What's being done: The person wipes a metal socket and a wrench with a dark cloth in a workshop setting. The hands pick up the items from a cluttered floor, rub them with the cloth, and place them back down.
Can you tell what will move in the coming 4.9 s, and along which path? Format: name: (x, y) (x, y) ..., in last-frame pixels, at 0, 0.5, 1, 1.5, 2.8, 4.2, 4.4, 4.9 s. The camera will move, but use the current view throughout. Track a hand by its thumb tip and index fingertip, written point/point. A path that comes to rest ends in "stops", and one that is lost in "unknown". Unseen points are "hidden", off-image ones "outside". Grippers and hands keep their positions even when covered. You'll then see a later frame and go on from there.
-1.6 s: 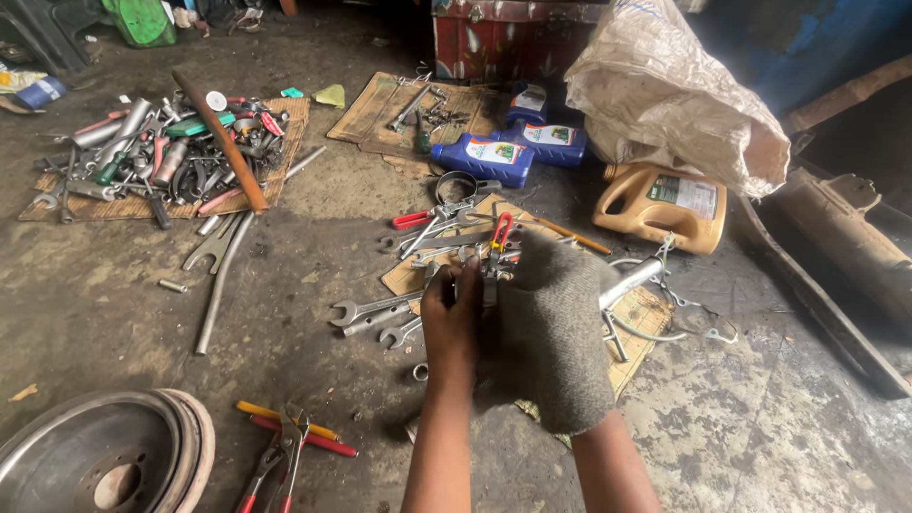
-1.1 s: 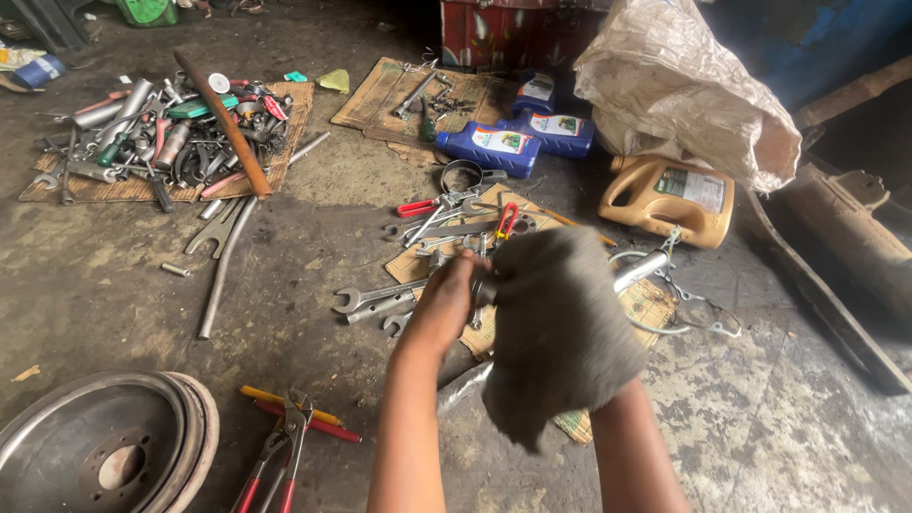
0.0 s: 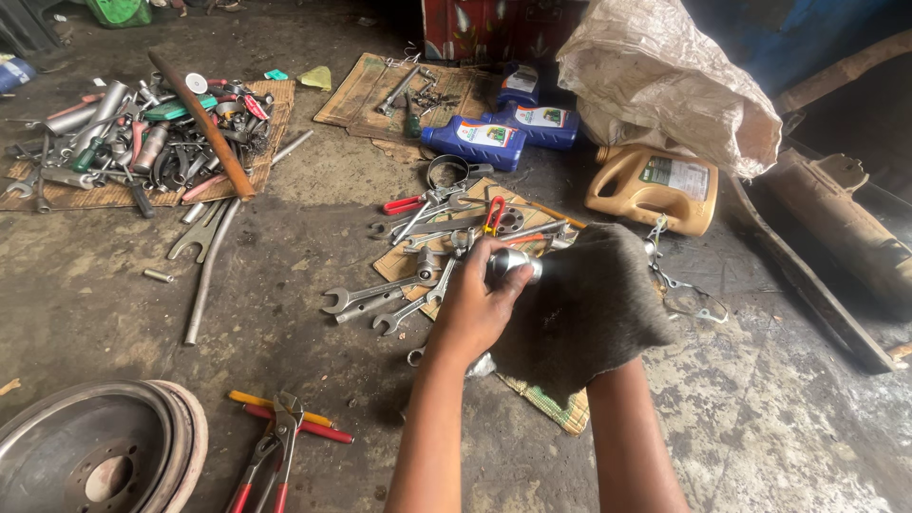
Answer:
silver metal socket: (519, 266) (495, 269) (484, 278) (512, 285) (518, 273) (529, 280) (511, 278) (489, 277)
dark grey cloth: (581, 311) (570, 312) (524, 294) (547, 296) (544, 313) (549, 322) (546, 313) (526, 298)
left hand: (532, 266)/(511, 257) (489, 247)/(487, 273) (501, 259)/(499, 274) (535, 272)/(503, 281) (510, 267)/(514, 258) (537, 296)/(530, 266) (528, 286)/(525, 259) (489, 254)/(491, 270)
right hand: (578, 232)/(568, 237) (563, 239)/(551, 248) (515, 265)/(514, 250) (537, 258)/(522, 261) (527, 258)/(523, 217) (562, 273)/(543, 266) (548, 285)/(536, 267) (520, 278)/(511, 260)

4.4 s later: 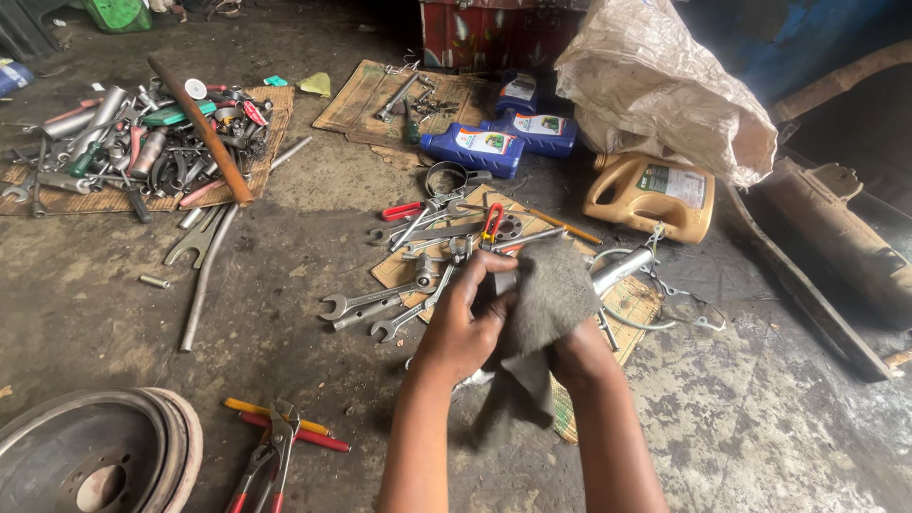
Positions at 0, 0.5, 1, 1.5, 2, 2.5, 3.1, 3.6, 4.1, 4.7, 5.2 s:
silver metal socket: (503, 286) (481, 285) (517, 293) (516, 297) (515, 286) (515, 289) (516, 295) (505, 293) (498, 289) (491, 285) (468, 278)
dark grey cloth: (539, 321) (518, 306) (539, 325) (549, 305) (546, 308) (541, 318) (544, 316) (540, 307) (512, 309) (531, 305) (514, 308)
left hand: (520, 294)/(516, 267) (480, 262)/(484, 278) (521, 306)/(529, 275) (515, 284)/(520, 284) (504, 279)/(512, 277) (510, 285)/(509, 276) (509, 283)/(510, 294) (492, 285)/(499, 283) (487, 294)/(492, 317) (508, 290)/(510, 312) (473, 288)/(481, 286)
right hand: (541, 292)/(529, 273) (513, 285)/(504, 267) (540, 269)/(519, 270) (546, 263)/(535, 259) (548, 273)/(534, 260) (533, 277)/(519, 268) (542, 293)/(526, 279) (534, 290)/(518, 282) (511, 291)/(505, 274) (518, 279)/(507, 268) (509, 303)/(516, 275)

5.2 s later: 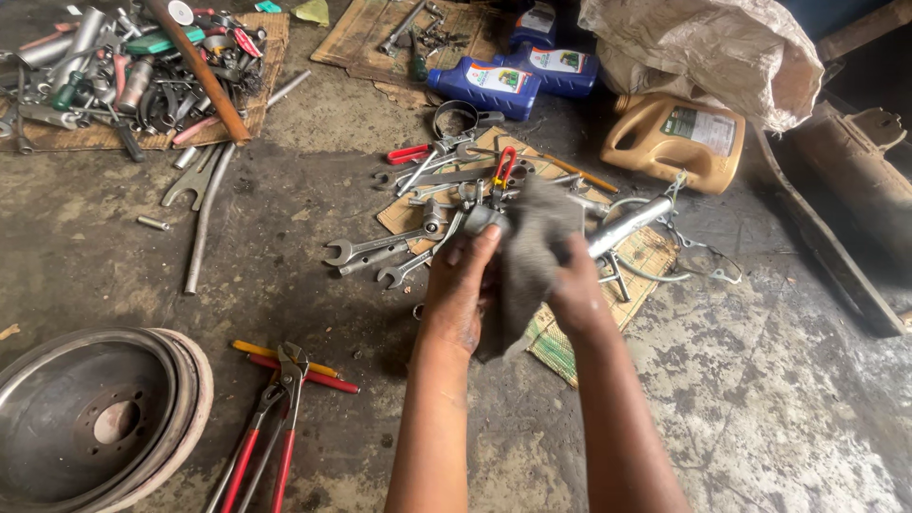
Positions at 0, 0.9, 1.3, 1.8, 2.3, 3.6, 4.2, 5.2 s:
silver metal socket: (483, 225) (500, 253) (489, 257) (498, 257) (493, 287) (497, 245) (541, 244) hidden
dark grey cloth: (529, 259) (509, 293) (501, 309) (512, 309) (501, 329) (533, 275) (523, 304) (517, 289)
left hand: (489, 235)/(496, 234) (500, 227)/(506, 246) (488, 233)/(493, 246) (501, 227)/(494, 248) (481, 248)/(481, 274) (509, 217)/(499, 250) (540, 236)/(543, 226) (505, 210)/(486, 255)
right hand: (524, 253)/(533, 224) (514, 263)/(506, 234) (510, 272)/(523, 273) (520, 292)/(509, 258) (509, 295)/(503, 272) (514, 268)/(518, 234) (540, 256)/(531, 240) (513, 284)/(508, 253)

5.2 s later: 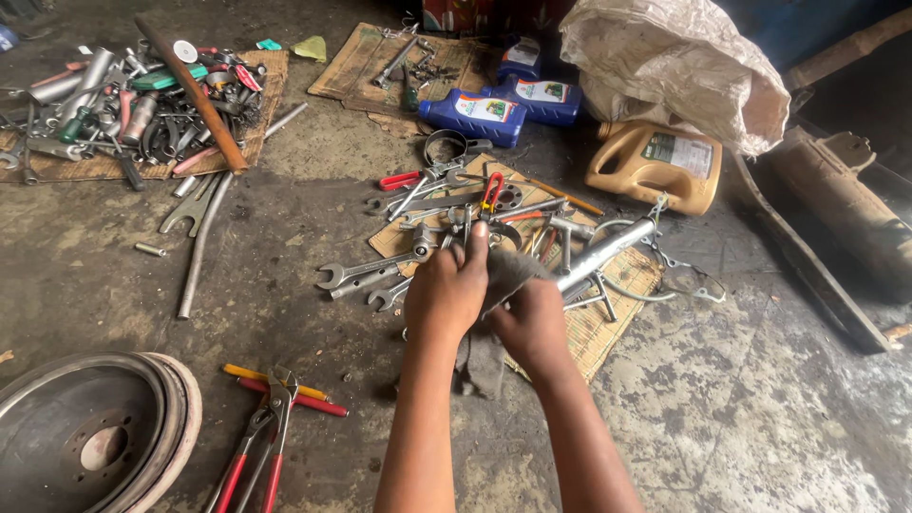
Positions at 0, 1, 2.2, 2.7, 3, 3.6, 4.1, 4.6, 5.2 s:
silver metal socket: hidden (493, 262) (463, 254) (454, 244) (454, 268) (485, 257) (440, 263) (450, 254) (435, 251)
dark grey cloth: (493, 304) (498, 314) (565, 259) (493, 250) (467, 294) (492, 295) (472, 294) (469, 290) (463, 291)
left hand: (481, 230)/(467, 273) (490, 256)/(497, 246) (437, 226)/(460, 231) (430, 224)/(451, 223) (434, 229)/(447, 244) (491, 236)/(481, 240) (422, 234)/(434, 244) (425, 224)/(441, 243) (412, 226)/(432, 262)
right hand: (490, 299)/(485, 270) (506, 278)/(499, 258) (640, 248)/(606, 205) (489, 277)/(468, 253) (466, 307)/(458, 282) (489, 286)/(471, 247) (474, 287)/(451, 243) (467, 282)/(452, 256) (466, 285)/(462, 223)

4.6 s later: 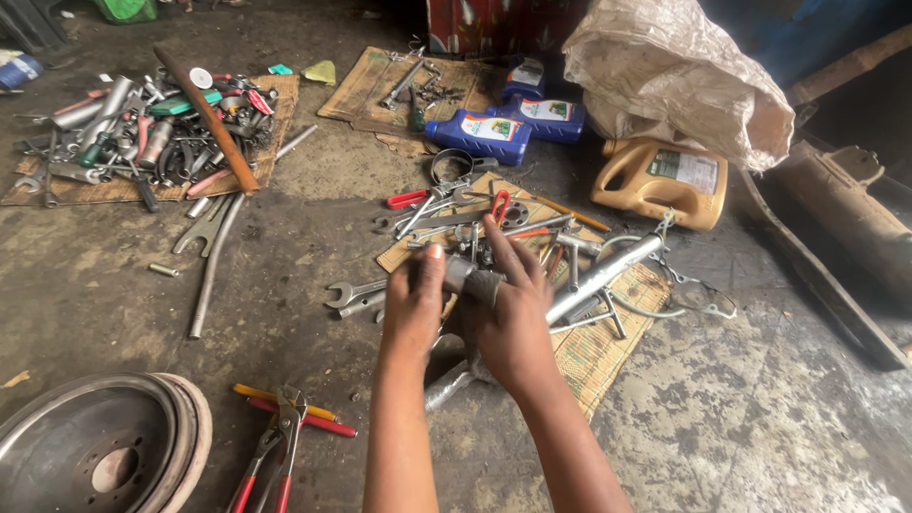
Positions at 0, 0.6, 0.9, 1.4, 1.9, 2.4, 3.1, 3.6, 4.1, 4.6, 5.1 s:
silver metal socket: (459, 275) (444, 272) (455, 284) (478, 276) (466, 275) (501, 281) (512, 283) (506, 275) (523, 286) (520, 292) (506, 287)
dark grey cloth: (479, 311) (473, 312) (500, 323) (506, 303) (495, 299) (526, 316) (542, 323) (533, 318) (541, 316) (530, 327) (529, 311)
left hand: (434, 246)/(450, 264) (421, 248)/(441, 283) (446, 262)/(450, 277) (466, 270)/(472, 270) (467, 263)/(475, 257) (518, 274)/(505, 258) (527, 295)/(516, 271) (491, 252)/(507, 266) (508, 259)/(514, 275) (504, 264)/(507, 287) (478, 260)/(509, 275)
right hand: (476, 303)/(461, 277) (475, 306)/(471, 245) (519, 288)/(533, 268) (522, 289)/(495, 274) (492, 286)/(491, 257) (541, 266)/(524, 260) (548, 262)/(522, 273) (540, 264)/(521, 256) (532, 285)/(526, 263) (545, 263)/(528, 269) (550, 268)/(544, 251)

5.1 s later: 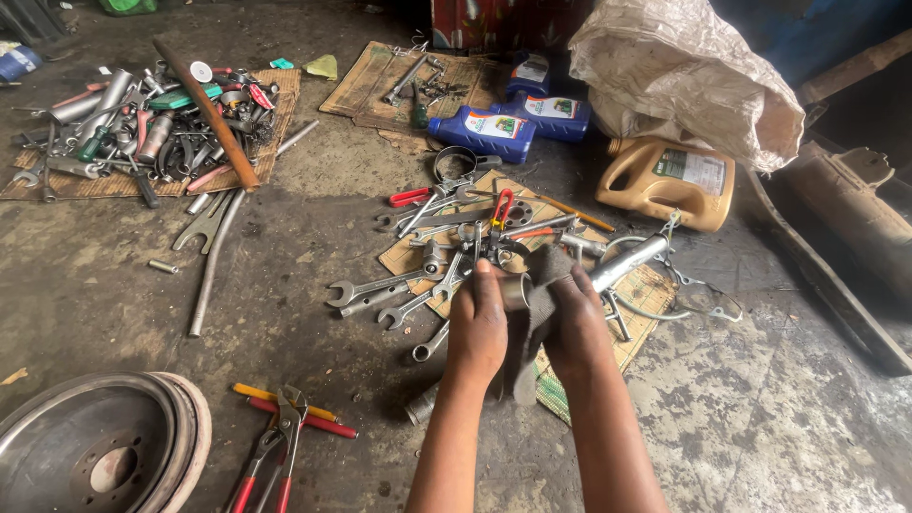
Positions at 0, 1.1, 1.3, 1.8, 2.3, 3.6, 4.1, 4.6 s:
silver metal socket: (510, 292) (511, 284) (506, 277) (506, 285) (504, 292) (497, 283) (531, 282) (510, 310)
dark grey cloth: (533, 316) (534, 304) (528, 305) (520, 328) (504, 337) (517, 350) (534, 332) (510, 341)
left hand: (483, 264)/(513, 280) (522, 270)/(515, 254) (501, 249)/(509, 260) (487, 240)/(501, 275) (497, 250)/(490, 288) (526, 271)/(490, 298) (538, 277)/(525, 274) (512, 263)/(503, 294)
right hand: (556, 273)/(550, 255) (538, 279)/(530, 251) (533, 283)/(524, 254) (531, 290)/(523, 279) (510, 296)/(502, 276) (515, 289)/(508, 301) (546, 285)/(537, 281) (518, 310)/(514, 294)

